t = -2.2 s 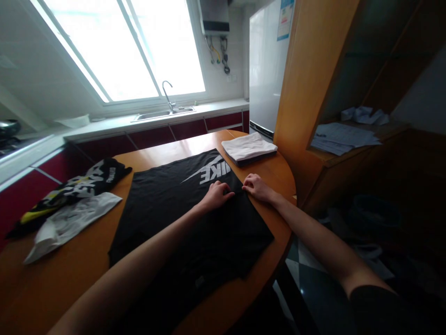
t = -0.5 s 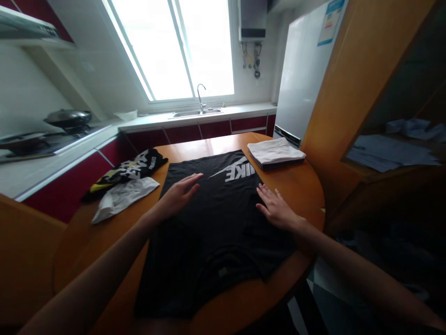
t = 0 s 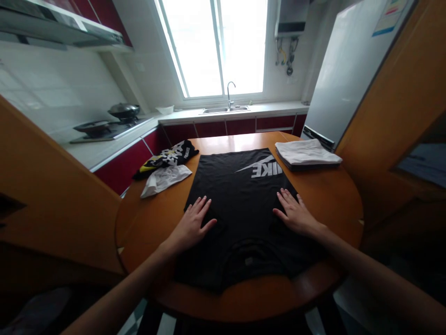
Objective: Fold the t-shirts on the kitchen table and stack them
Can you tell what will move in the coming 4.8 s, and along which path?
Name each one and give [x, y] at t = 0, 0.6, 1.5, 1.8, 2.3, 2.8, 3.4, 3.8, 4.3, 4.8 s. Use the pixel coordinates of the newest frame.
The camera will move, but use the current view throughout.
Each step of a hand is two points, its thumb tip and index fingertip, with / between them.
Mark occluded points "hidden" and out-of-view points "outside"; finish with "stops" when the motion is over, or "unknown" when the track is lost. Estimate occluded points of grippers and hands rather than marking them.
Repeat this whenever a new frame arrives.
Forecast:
left hand: [214, 219]/[211, 201] [214, 229]/[215, 207] [269, 223]/[268, 224] [269, 224]/[269, 224] [207, 205]/[210, 196] [203, 230]/[207, 210] [204, 253]/[211, 227] [202, 253]/[209, 228] [199, 259]/[208, 231] [207, 239]/[217, 220]
right hand: [275, 208]/[277, 193] [273, 203]/[277, 189] [277, 192]/[278, 192] [277, 191]/[279, 191] [283, 181]/[281, 181] [285, 181]/[283, 181] [286, 181]/[283, 181] [286, 181]/[283, 181] [286, 179]/[283, 179] [279, 213]/[270, 203]

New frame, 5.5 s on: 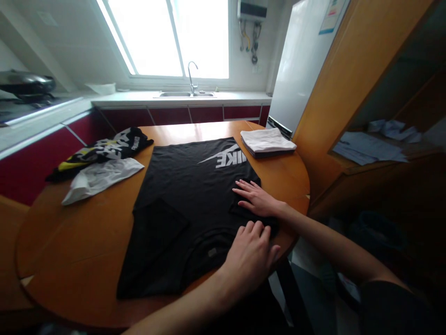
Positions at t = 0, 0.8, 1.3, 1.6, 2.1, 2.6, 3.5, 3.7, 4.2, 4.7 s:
left hand: [279, 248]/[273, 236] [285, 257]/[282, 236] [287, 267]/[287, 240] [288, 261]/[286, 243] [286, 258]/[277, 228] [286, 258]/[276, 228] [285, 257]/[279, 229] [284, 258]/[278, 229] [287, 262]/[278, 231] [289, 263]/[279, 231]
right hand: [238, 204]/[232, 190] [245, 198]/[238, 191] [242, 203]/[236, 195] [241, 204]/[236, 194] [242, 202]/[236, 193] [247, 192]/[240, 182] [272, 206]/[262, 192] [270, 211]/[260, 197] [254, 196]/[249, 181] [251, 198]/[247, 183]

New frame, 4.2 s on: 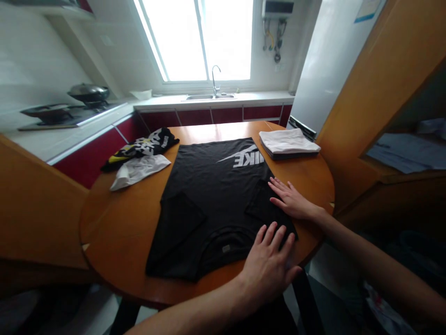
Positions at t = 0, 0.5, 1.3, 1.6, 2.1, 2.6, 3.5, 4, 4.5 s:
black Nike t-shirt: [217, 194] [219, 196] [218, 195] [220, 195] [217, 196] [218, 196] [218, 197] [217, 183] [219, 180]
left hand: [303, 270]/[295, 236] [305, 272]/[296, 237] [264, 265]/[271, 238] [157, 261]/[170, 255] [146, 280]/[159, 276] [143, 280]/[157, 271] [142, 267]/[151, 265] [150, 201]/[152, 199] [169, 189]/[170, 192]
right hand: [270, 198]/[266, 182] [267, 199]/[264, 184] [283, 196]/[274, 186] [297, 229]/[291, 225] [293, 243]/[286, 243] [295, 241]/[288, 243] [292, 229]/[287, 231] [272, 178]/[273, 182] [258, 174]/[260, 177]

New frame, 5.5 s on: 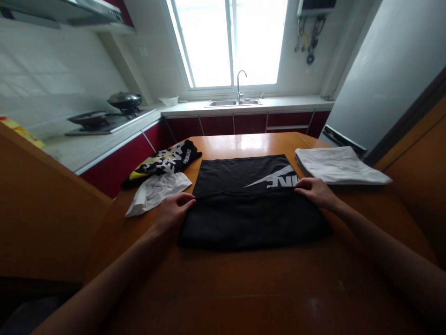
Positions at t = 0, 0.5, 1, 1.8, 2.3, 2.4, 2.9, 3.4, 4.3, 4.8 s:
black Nike t-shirt: [248, 202] [249, 200] [249, 200] [248, 231] [251, 237] stops
left hand: [198, 201]/[196, 200] [191, 202]/[190, 198] [186, 245]/[184, 246] [161, 295]/[153, 307] [185, 270]/[191, 244] [200, 265]/[205, 238] [208, 253]/[207, 223] [204, 234]/[205, 212] [177, 243]/[181, 223] [138, 257]/[151, 242]
right hand: [294, 190]/[295, 190] [301, 187]/[300, 183] [326, 233]/[325, 235] [342, 272]/[345, 280] [323, 258]/[317, 235] [307, 256]/[302, 230] [295, 242]/[293, 215] [315, 203]/[310, 187] [340, 239]/[329, 233] [340, 257]/[332, 244]

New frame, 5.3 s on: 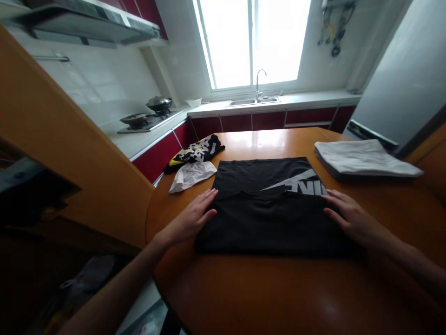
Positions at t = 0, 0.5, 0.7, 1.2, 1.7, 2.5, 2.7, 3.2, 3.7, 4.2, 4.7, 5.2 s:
black Nike t-shirt: [272, 203] [264, 207] [265, 208] [266, 207] [271, 212] [274, 223] [274, 224] [279, 227] [264, 214] stops
left hand: [217, 209]/[219, 191] [222, 160]/[222, 157] [223, 162]/[223, 159] [220, 159]/[219, 159] [199, 176]/[201, 173] [190, 244]/[202, 240] [190, 245]/[203, 242] [208, 233]/[216, 224] [319, 220]/[323, 203] [325, 228]/[327, 211] stops
right hand: [325, 209]/[319, 197] [300, 158]/[299, 155] [298, 159]/[299, 155] [306, 153]/[304, 151] [343, 165]/[341, 165] [373, 248]/[362, 250] [374, 250]/[362, 251] [371, 243]/[358, 234] [328, 174]/[329, 185] [334, 181]/[331, 182] [325, 184]/[321, 178] [314, 190]/[310, 181]

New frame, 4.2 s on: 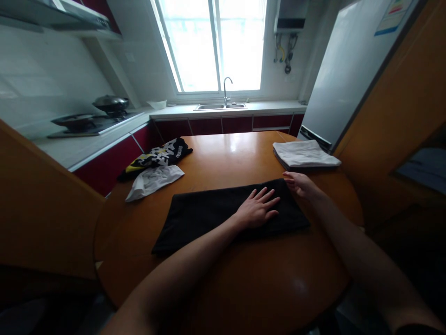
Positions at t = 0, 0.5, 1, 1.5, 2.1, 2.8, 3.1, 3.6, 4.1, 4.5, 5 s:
left hand: [278, 213]/[280, 199] [278, 213]/[280, 200] [278, 213]/[279, 199] [271, 204]/[263, 188] [263, 202]/[262, 189] stops
right hand: [285, 175]/[283, 175] [278, 178]/[276, 173] [271, 184]/[269, 177] [271, 185]/[268, 177] [265, 193]/[263, 182] [282, 177]/[282, 169] [276, 181]/[277, 176] [275, 179]/[280, 178] [280, 180]/[283, 176] [279, 178]/[276, 174] [267, 193]/[266, 182]

